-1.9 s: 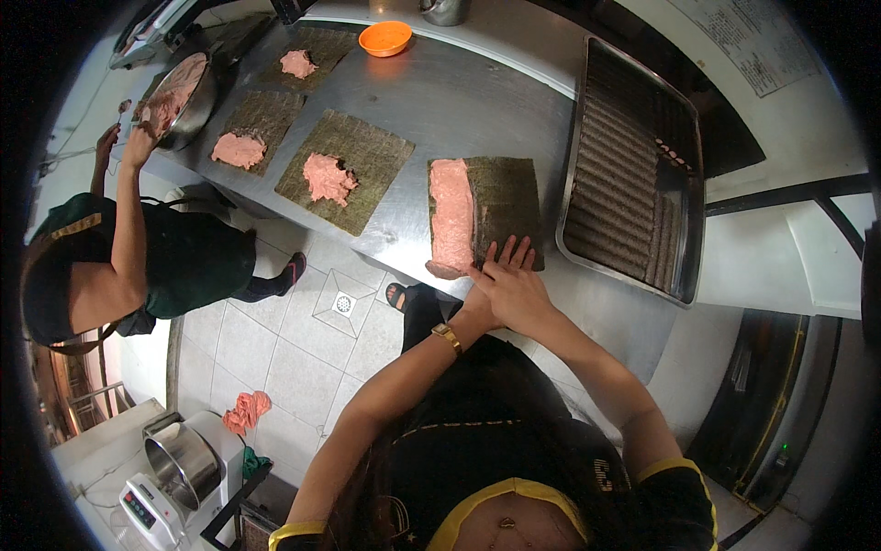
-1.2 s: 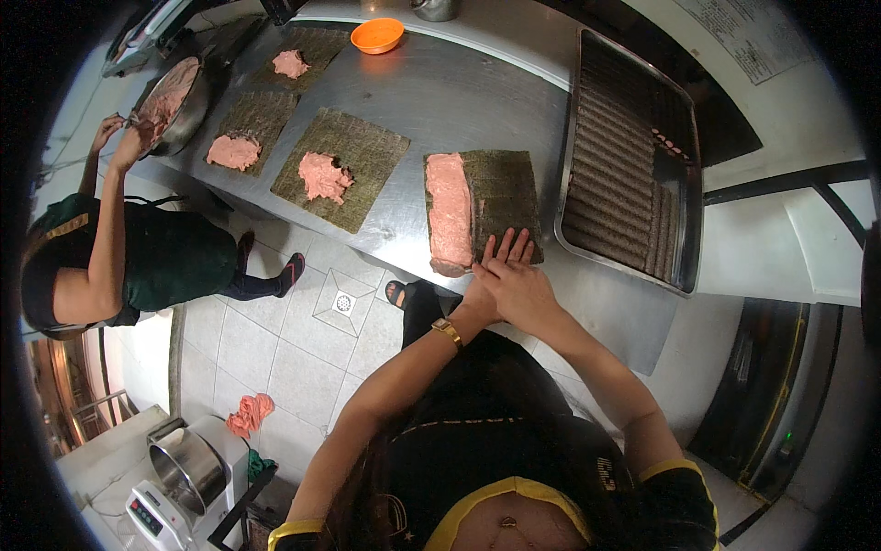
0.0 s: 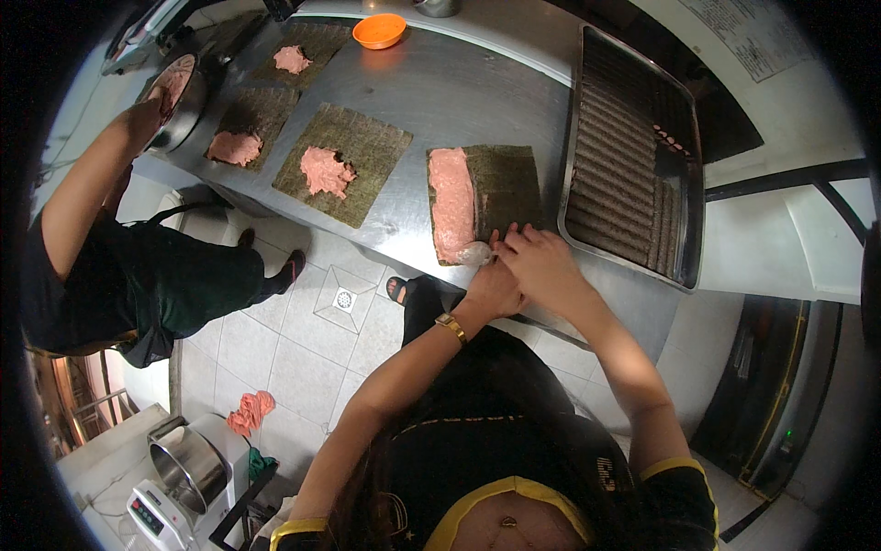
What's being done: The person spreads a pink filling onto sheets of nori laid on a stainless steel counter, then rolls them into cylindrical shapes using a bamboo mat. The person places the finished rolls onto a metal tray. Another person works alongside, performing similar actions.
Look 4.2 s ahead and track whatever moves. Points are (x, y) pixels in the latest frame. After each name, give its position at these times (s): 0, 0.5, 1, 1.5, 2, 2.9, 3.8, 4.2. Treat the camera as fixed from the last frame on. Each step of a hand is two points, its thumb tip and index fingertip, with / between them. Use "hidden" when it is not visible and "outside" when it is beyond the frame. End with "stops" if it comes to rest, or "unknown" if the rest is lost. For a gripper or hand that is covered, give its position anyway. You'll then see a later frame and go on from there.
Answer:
metal spoon: (482, 252) (469, 215) (466, 196) (456, 198) (471, 218) (475, 202) (468, 137) (493, 228)
right hand: (515, 265)/(498, 244) (503, 222)/(482, 208) (505, 202)/(479, 185) (495, 205)/(469, 187) (506, 218)/(483, 202) (507, 208)/(488, 194) (503, 157)/(486, 141) (508, 255)/(504, 234)

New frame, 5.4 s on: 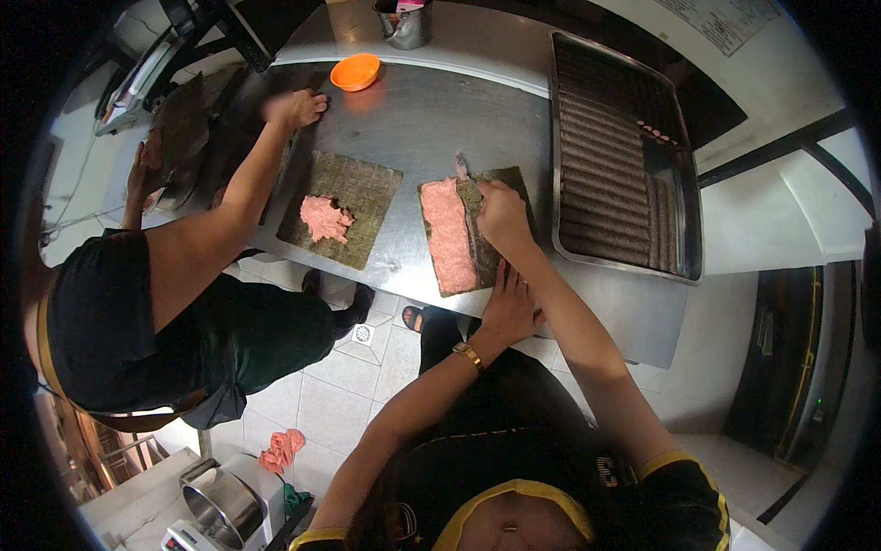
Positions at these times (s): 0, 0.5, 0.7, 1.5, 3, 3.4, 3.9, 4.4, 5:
metal spoon: (465, 174) (465, 223) (443, 233) (465, 209) (473, 168) (453, 163) (460, 212) (462, 203) (467, 193)
right hand: (484, 206)/(478, 189) (482, 261)/(479, 237) (467, 271)/(460, 242) (481, 251)/(481, 223) (498, 156)/(479, 159) (493, 148)/(469, 150) (501, 208)/(479, 200) (496, 200)/(475, 190) (501, 187)/(479, 179)

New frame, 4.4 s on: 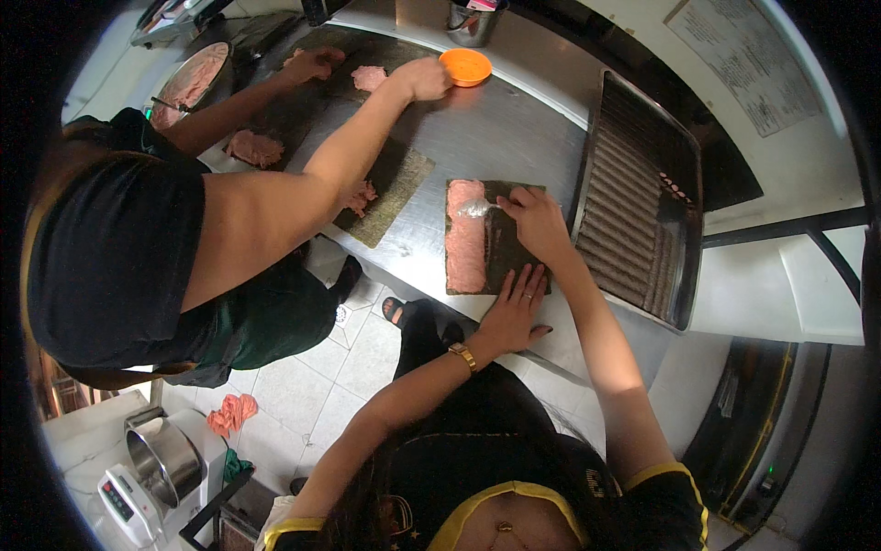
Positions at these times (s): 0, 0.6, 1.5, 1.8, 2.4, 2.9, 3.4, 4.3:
metal spoon: (485, 207) (492, 199) (511, 199) (490, 232) (489, 197) (482, 197) (480, 207) (492, 169)
right hand: (518, 212)/(501, 198) (525, 201)/(506, 189) (532, 226)/(526, 208) (509, 265)/(506, 246) (500, 223)/(498, 210) (496, 229)/(495, 208) (496, 241)/(491, 217) (519, 165)/(500, 162)

